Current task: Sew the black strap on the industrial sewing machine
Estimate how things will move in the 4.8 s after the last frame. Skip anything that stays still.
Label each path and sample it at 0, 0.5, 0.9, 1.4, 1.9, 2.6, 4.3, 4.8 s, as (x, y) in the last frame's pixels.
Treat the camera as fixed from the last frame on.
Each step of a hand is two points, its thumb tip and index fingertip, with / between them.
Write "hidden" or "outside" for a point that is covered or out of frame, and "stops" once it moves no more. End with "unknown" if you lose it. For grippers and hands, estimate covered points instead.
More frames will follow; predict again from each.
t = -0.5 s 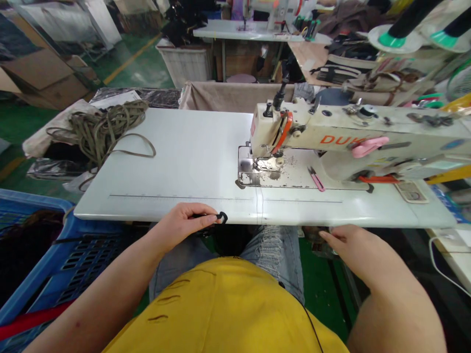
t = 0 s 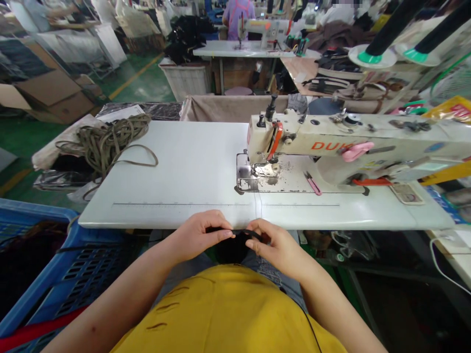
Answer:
black strap: (240, 232) (246, 227) (250, 225) (246, 230) (243, 232) (246, 233) hidden hidden
left hand: (233, 234)/(232, 238) (220, 219)/(229, 218) (238, 231)/(235, 232) (242, 234)/(244, 237) stops
right hand: (248, 241)/(247, 237) (262, 233)/(265, 246) (267, 228)/(269, 239) (258, 230)/(251, 226) (248, 233)/(245, 235) (254, 226)/(254, 230) unknown

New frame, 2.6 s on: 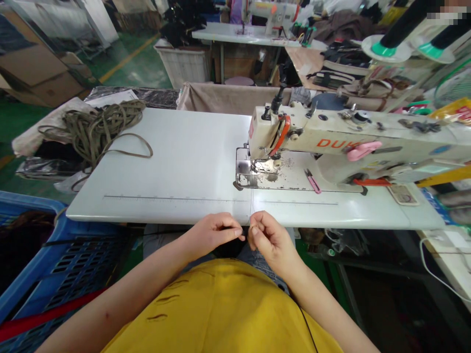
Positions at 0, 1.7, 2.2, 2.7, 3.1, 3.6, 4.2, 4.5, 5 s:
black strap: (245, 231) hidden hidden (223, 212) (242, 223) (243, 218) (246, 221) (252, 225) (244, 231)

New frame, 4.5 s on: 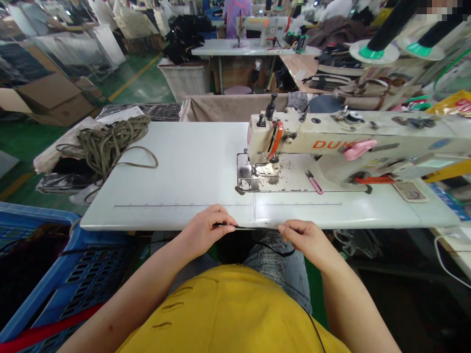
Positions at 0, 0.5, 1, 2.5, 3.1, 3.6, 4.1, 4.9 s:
black strap: (255, 228) (246, 234) (246, 238) (245, 232) (238, 232) (242, 238) (190, 223) (241, 233)
left hand: (233, 226)/(236, 228) (242, 235)/(242, 240) (242, 237)/(242, 245) (238, 233)/(230, 247) (231, 228)/(226, 237) (242, 236)/(226, 247) (188, 205)/(176, 222) (225, 228)/(233, 231)
right hand: (278, 226)/(285, 242) (252, 237)/(247, 234) (254, 236)/(252, 243) (259, 223)/(260, 229) (255, 247)/(256, 259) (249, 242)/(249, 252) (318, 235)/(315, 245) (250, 240)/(248, 243)

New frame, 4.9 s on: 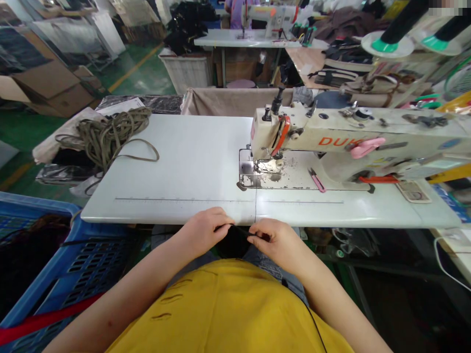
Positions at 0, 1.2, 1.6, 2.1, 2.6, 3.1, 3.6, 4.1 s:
left hand: (226, 223)/(234, 227) (242, 232)/(245, 233) (242, 235)/(245, 239) (242, 233)/(247, 230) (242, 236)/(243, 236) (238, 233)/(243, 233) (240, 228)/(237, 235) (242, 225)/(237, 235)
right hand: (251, 236)/(249, 238) (250, 228)/(244, 226) (250, 229)/(244, 229) (253, 227)/(250, 228) (249, 232)/(246, 229) (261, 224)/(259, 228) (258, 220)/(258, 221) (253, 220)/(256, 225)

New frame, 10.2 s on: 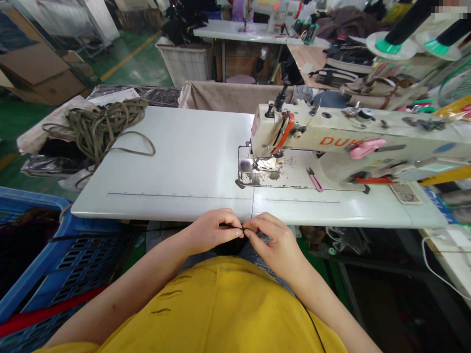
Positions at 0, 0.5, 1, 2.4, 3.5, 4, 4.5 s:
black strap: (244, 229) (242, 226) (236, 225) (244, 230) (208, 217) (230, 228) (235, 223)
left hand: (242, 233)/(241, 238) (233, 224)/(229, 234) (219, 215)/(213, 223) (243, 232)/(236, 241) (203, 212)/(197, 224) (226, 226)/(224, 234) (221, 217)/(221, 223)
right hand: (250, 230)/(244, 230) (265, 214)/(266, 220) (262, 234)/(262, 244) (260, 225)/(261, 236) (308, 218)/(308, 230) (237, 242)/(231, 222) (252, 226)/(256, 242)

